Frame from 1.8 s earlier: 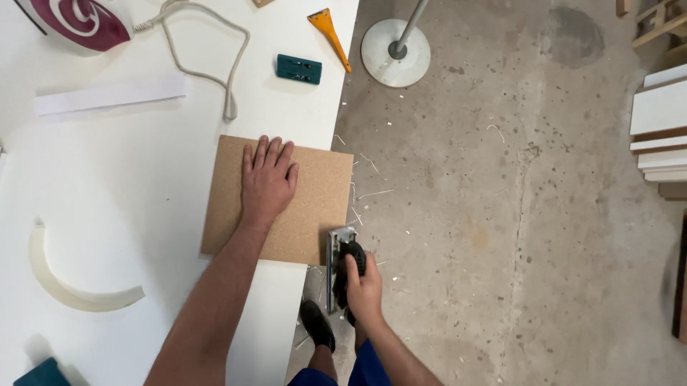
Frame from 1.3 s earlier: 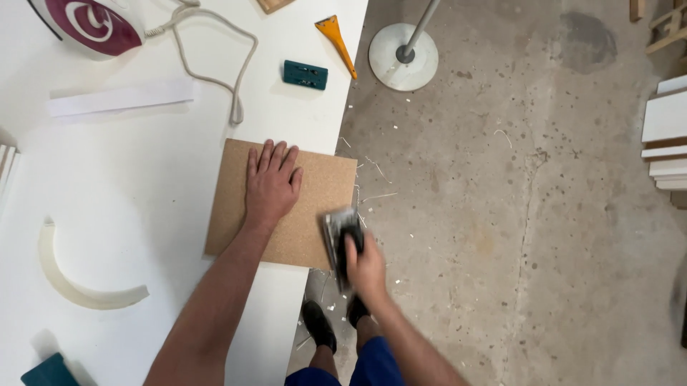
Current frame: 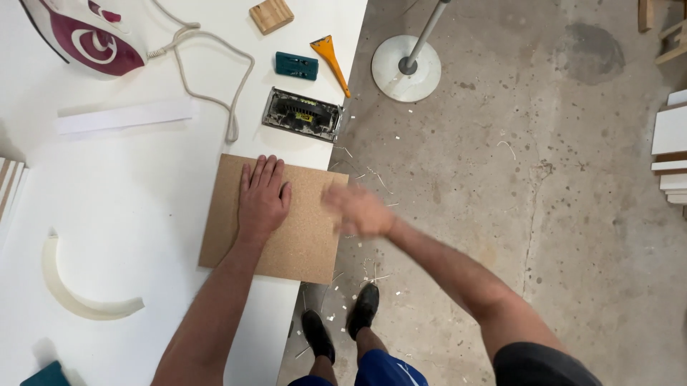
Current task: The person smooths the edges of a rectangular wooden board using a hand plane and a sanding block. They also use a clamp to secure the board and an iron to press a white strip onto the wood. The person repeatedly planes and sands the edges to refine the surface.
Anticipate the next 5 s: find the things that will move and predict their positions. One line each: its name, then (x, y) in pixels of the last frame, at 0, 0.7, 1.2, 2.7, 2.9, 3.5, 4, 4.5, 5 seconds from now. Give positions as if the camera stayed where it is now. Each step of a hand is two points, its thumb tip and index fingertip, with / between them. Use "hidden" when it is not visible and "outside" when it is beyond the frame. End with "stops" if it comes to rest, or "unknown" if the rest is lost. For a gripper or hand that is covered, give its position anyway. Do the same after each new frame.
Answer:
square brown fibreboard panel: (274, 219) (276, 219) (276, 221) (273, 229) (261, 249) (245, 225) (246, 203) (236, 231) (242, 233)
left hand: (288, 183)/(281, 162) (289, 184)/(281, 163) (288, 185)/(281, 163) (282, 194)/(280, 178) (313, 255)/(296, 217) (221, 256)/(233, 213) (236, 243)/(228, 205) (196, 318)/(171, 322) (200, 325)/(167, 327)
right hand: (329, 232)/(316, 199) (311, 330)/(311, 310) (328, 253)/(335, 249) (347, 173)/(346, 182) (334, 179)/(330, 191) (274, 148)/(269, 150) (257, 169)/(233, 171) (248, 135)/(232, 124) (277, 115)/(286, 121)

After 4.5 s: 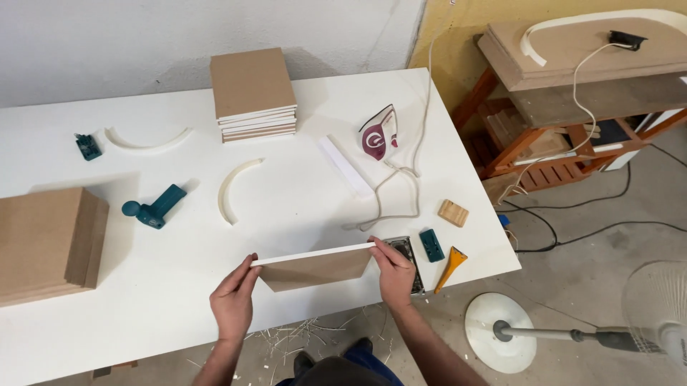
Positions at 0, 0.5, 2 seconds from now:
square brown fibreboard panel: (316, 268) (310, 275) (246, 292)
left hand: (257, 270)/(251, 257) (254, 274)/(247, 257) (307, 316)/(316, 301)
right hand: (372, 249)/(374, 238) (392, 259)/(391, 265) (333, 255)/(310, 259)

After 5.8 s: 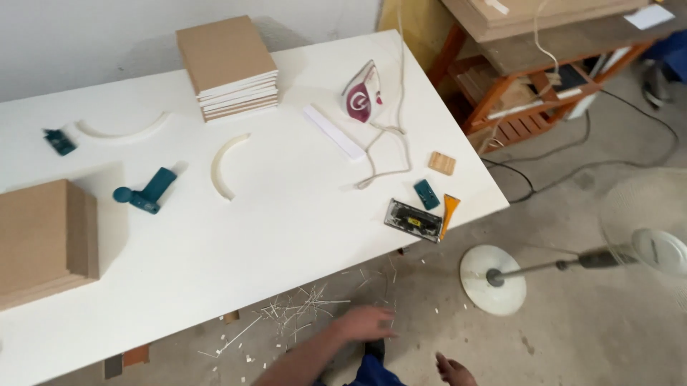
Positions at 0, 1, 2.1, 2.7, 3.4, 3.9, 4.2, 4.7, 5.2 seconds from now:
square brown fibreboard panel: (28, 236) (28, 236) outside outside (284, 166) (280, 172) (278, 172) stops
white edge banding strip: (217, 161) (217, 161) (217, 161) (217, 161) (217, 161) (217, 161) (217, 161) (212, 156) (193, 161)
left hand: (391, 328)/(389, 306) outside (62, 281)/(36, 265) outside (237, 185)/(234, 178) (235, 186)/(235, 179) (222, 187)/(223, 177) (205, 176)/(204, 186) (198, 185)/(203, 193)

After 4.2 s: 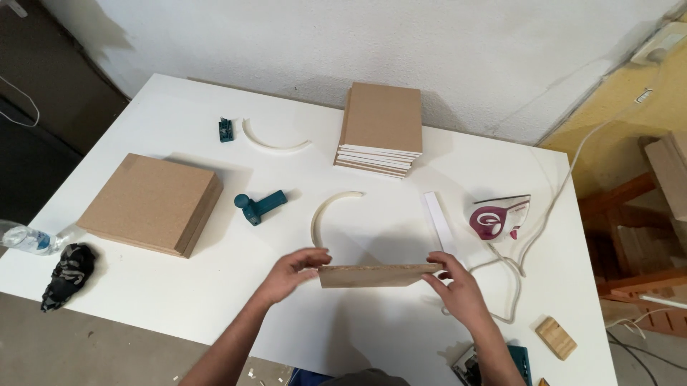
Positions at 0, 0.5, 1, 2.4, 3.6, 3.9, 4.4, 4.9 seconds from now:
square brown fibreboard panel: (376, 276) (369, 265) (366, 261) (406, 283) (395, 273) (395, 275) (396, 276) (402, 278)
white edge banding strip: (324, 206) (324, 203) (307, 198) (384, 260) (384, 244) (379, 251) (380, 256) (382, 258)
left hand: (319, 264)/(325, 251) (309, 223)/(304, 231) (300, 225)/(300, 234) (331, 269)/(330, 271) (329, 255)/(332, 248) (324, 261)/(327, 256) (324, 262)/(327, 265) (325, 263)/(328, 267)
right hand: (424, 275)/(427, 260) (429, 272)/(429, 263) (428, 272)/(429, 263) (445, 258)/(441, 260) (442, 245)/(439, 246) (440, 253)/(436, 254) stops

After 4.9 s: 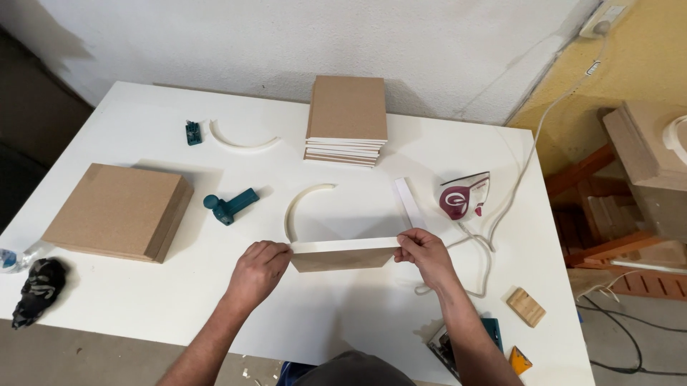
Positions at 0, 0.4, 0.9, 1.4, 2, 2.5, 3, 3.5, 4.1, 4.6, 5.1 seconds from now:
square brown fibreboard panel: (345, 257) (345, 257) (347, 257) (349, 256) (349, 253) (347, 257) (345, 260) (344, 259) (324, 259) (341, 256) (343, 256)
folded white paper strip: (409, 204) (409, 204) (409, 204) (416, 219) (405, 200) (389, 243) (384, 244) (368, 245) (348, 242) stops
left hand: (284, 253)/(288, 257) (284, 252)/(293, 253) (287, 264)/(311, 244) (307, 268)/(314, 243) (307, 267)/(314, 241) (309, 267)/(314, 242) (314, 270)/(320, 237) (312, 270)/(316, 239) (280, 255)/(284, 231) (292, 246)/(302, 241) (292, 248)/(301, 243)
right hand: (399, 239)/(396, 240) (397, 241)/(394, 241) (398, 239)/(397, 242) (445, 256)/(445, 253) (457, 220)/(454, 210) (452, 233)/(457, 229) (443, 239)/(446, 236) (378, 250)/(372, 243) (352, 247)/(345, 243) (393, 243)/(386, 236) (397, 247)/(393, 243)

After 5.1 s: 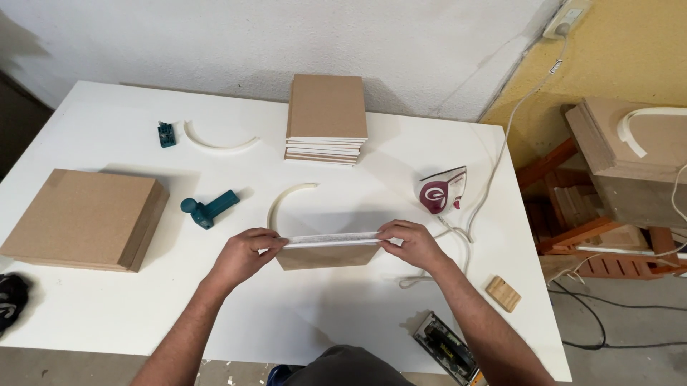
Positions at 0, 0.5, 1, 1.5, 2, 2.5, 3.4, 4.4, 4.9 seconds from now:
square brown fibreboard panel: (327, 255) (328, 257) (327, 257) (326, 258) (332, 257) (333, 257) (324, 262) (313, 268) (299, 272)
folded white paper strip: (334, 239) (332, 241) (327, 242) (327, 241) (328, 243) (329, 243) (328, 247) (300, 257) (282, 261)
purple and white clothes iron: (441, 191) (441, 191) (441, 191) (441, 191) (442, 192) (432, 187) (401, 228) (334, 245) (300, 254)
left hand: (276, 250)/(285, 244) (277, 256)/(285, 251) (293, 265)/(281, 247) (294, 258)/(287, 248) (295, 258)/(291, 252) (300, 262)/(292, 252) (301, 265)/(295, 256) stops
right hand: (380, 244)/(377, 239) (380, 241)/(378, 238) (379, 243)/(378, 238) (380, 240)/(379, 234) (437, 210)/(453, 202) (433, 176)/(446, 185) (390, 220)/(411, 217) (320, 239)/(345, 233) (285, 245)/(309, 237)

